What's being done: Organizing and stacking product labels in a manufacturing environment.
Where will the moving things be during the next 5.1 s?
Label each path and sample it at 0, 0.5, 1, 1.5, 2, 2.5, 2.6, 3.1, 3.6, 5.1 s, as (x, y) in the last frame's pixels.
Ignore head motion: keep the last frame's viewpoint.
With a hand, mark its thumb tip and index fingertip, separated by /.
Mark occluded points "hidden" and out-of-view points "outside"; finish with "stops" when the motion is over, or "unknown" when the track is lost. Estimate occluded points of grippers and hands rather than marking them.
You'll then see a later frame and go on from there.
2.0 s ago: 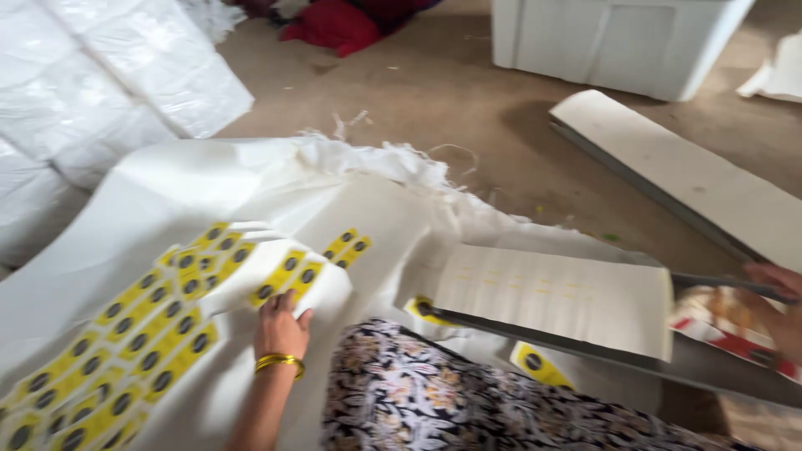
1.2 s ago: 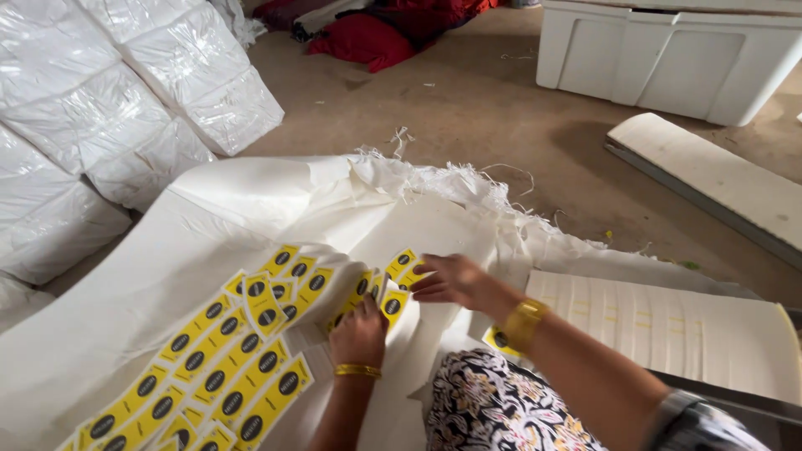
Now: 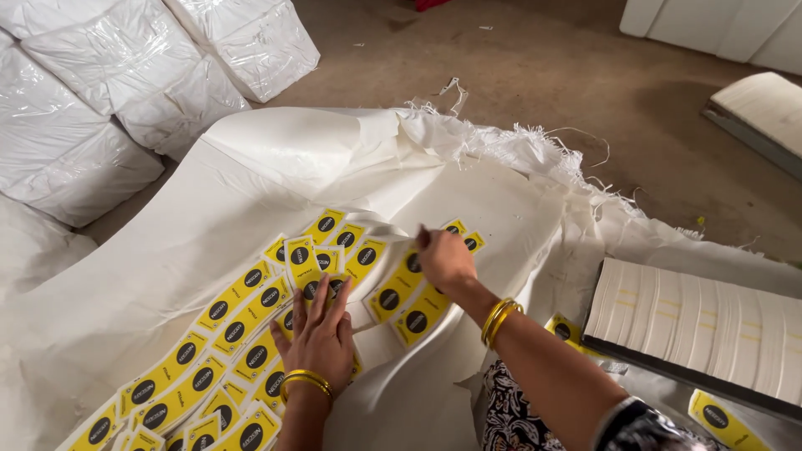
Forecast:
stack of yellow labels: (411, 298) (411, 289) (769, 367) outside outside outside outside outside outside outside
right hand: (419, 227)/(426, 247) (435, 217)/(439, 238) (755, 251)/(771, 278) outside outside outside outside outside outside outside/(587, 417)

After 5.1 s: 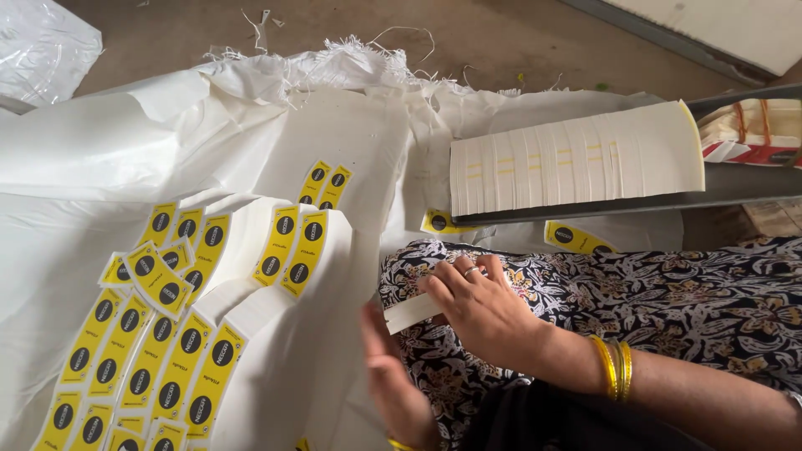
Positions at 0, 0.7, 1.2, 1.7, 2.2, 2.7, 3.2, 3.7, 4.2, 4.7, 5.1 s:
rubber-banded bundle of red and white labels: (754, 133) (754, 133) (754, 133) (754, 133) (754, 133) (754, 133) (798, 103) outside (766, 116) outside (609, 3)
stack of yellow labels: (424, 308) (456, 295) (459, 298) (422, 308) (432, 296) (657, 108) outside outside outside outside (744, 108)
left hand: (366, 361)/(365, 306) (421, 263)/(414, 253) (427, 266)/(422, 248) (358, 305)/(347, 286) (404, 315)/(402, 283) (556, 166)/(556, 105) (761, 125)/outside (788, 109)/outside (757, 119)/(746, 47) outside (605, 38)/outside
right hand: (452, 310)/(425, 278) (536, 226)/(491, 222) (532, 268)/(466, 239) (457, 314)/(441, 276) (467, 300)/(453, 267) (700, 150)/(686, 135) outside outside outside outside (755, 120)/(764, 117)

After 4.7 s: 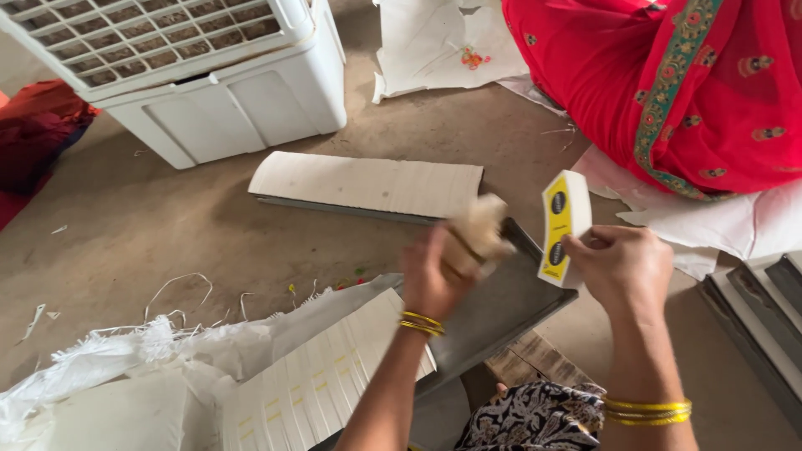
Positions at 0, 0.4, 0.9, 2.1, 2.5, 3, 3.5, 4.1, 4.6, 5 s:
rubber-banded bundle of red and white labels: (474, 238) (296, 261) (325, 279) (320, 292) stops
stack of yellow labels: (564, 228) (434, 309) (424, 332) (427, 326) stops
left hand: (473, 274)/(445, 223) (316, 278)/(278, 257) (321, 306)/(311, 269) (447, 368)/(423, 320) (449, 368)/(409, 320) (448, 367)/(413, 315) (378, 348)/(354, 317) (382, 401)/(334, 358) (383, 400)/(337, 350) (384, 404)/(341, 338)
right hand: (560, 243)/(573, 237) (444, 319)/(453, 310) (410, 329)/(418, 297) (443, 321)/(419, 298) (429, 319)/(420, 306) (433, 330)/(420, 300) (439, 335)/(422, 302) (440, 337)/(427, 299) stops

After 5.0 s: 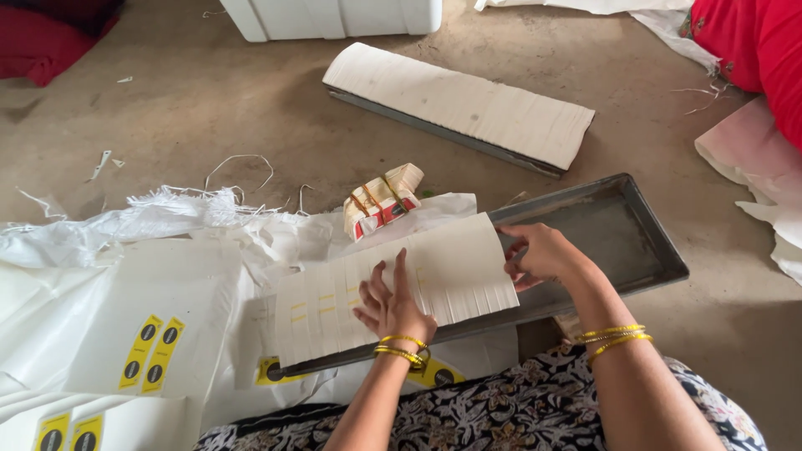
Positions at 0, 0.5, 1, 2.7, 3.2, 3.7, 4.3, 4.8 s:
stack of yellow labels: hidden hidden hidden outside outside (85, 445) outside outside
left hand: (432, 324)/(403, 253) (434, 331)/(421, 286) (434, 325)/(423, 287) (149, 448)/(99, 428) outside/(65, 445) outside/(64, 442) outside outside
right hand: (510, 272)/(496, 230) (509, 270)/(495, 228) (505, 266)/(493, 228) (465, 253)/(460, 245) (150, 370)/(158, 375) (61, 373)/(111, 390) (40, 405)/(94, 417) (35, 404)/(81, 409)

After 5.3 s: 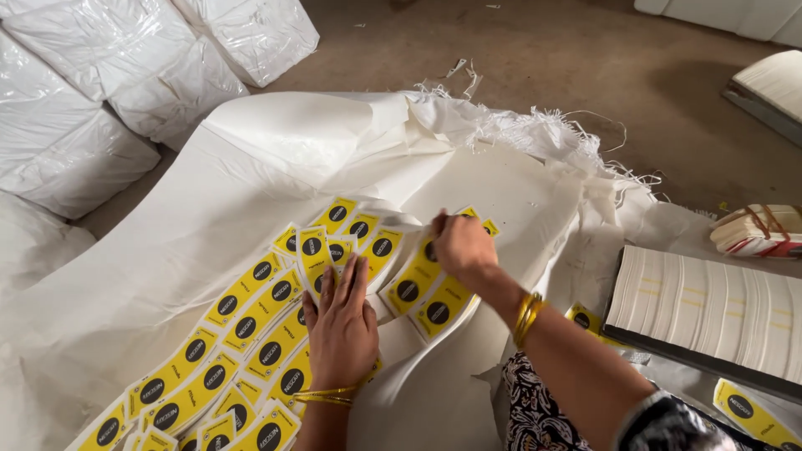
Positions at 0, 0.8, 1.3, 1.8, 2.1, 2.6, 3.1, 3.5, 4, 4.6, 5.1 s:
stack of yellow labels: (430, 288) (475, 177) outside outside outside outside outside outside outside outside (579, 435)
left hand: (365, 305)/(360, 259) (365, 306)/(360, 261) (407, 307)/(401, 274) outside outside outside outside (791, 389)/(758, 373) outside outside/(660, 422) outside/(502, 415)
right hand: (433, 214)/(444, 243) (466, 193)/(475, 200) outside outside outside outside outside outside outside outside/(668, 419) outside/(601, 400)

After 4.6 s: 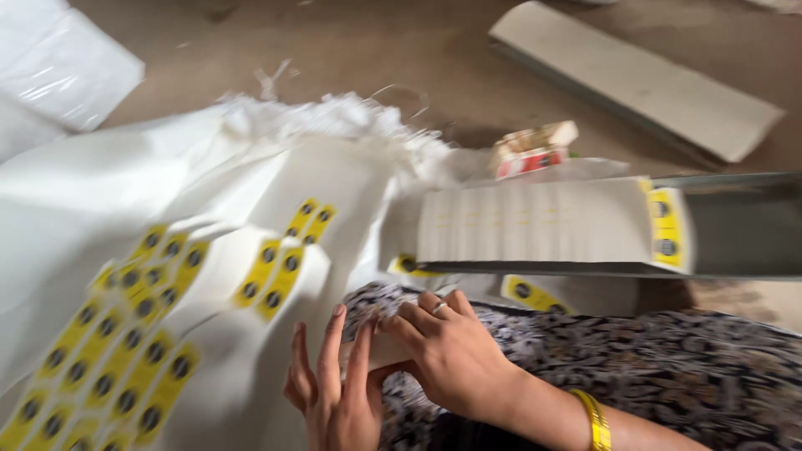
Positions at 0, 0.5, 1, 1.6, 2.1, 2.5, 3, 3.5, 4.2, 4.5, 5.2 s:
stack of yellow labels: (664, 228) (664, 228) (664, 228) (664, 228) (664, 228) (664, 228) (664, 228) (664, 228) (661, 221) (655, 220) (653, 215)
stack of yellow labels: (386, 351) (352, 358) (362, 361) (389, 355) (377, 357) (366, 353) (404, 309) outside outside (795, 162) (674, 203)
left hand: (385, 369)/(376, 324) (302, 412)/(310, 368) (327, 366)/(314, 321) (363, 317)/(356, 297) (353, 327)/(352, 304) (331, 361)/(292, 317) (365, 329)/(384, 282) (678, 203)/(693, 189) (635, 206)/(685, 192) (642, 195)/(647, 192) (643, 183)/(639, 150)
right hand: (409, 370)/(391, 320) (371, 368)/(362, 325) (381, 366)/(369, 334) (439, 310)/(382, 298) (386, 384)/(367, 324) (384, 370)/(378, 323) (425, 339)/(419, 293) outside outside outside (670, 220)/(690, 219)

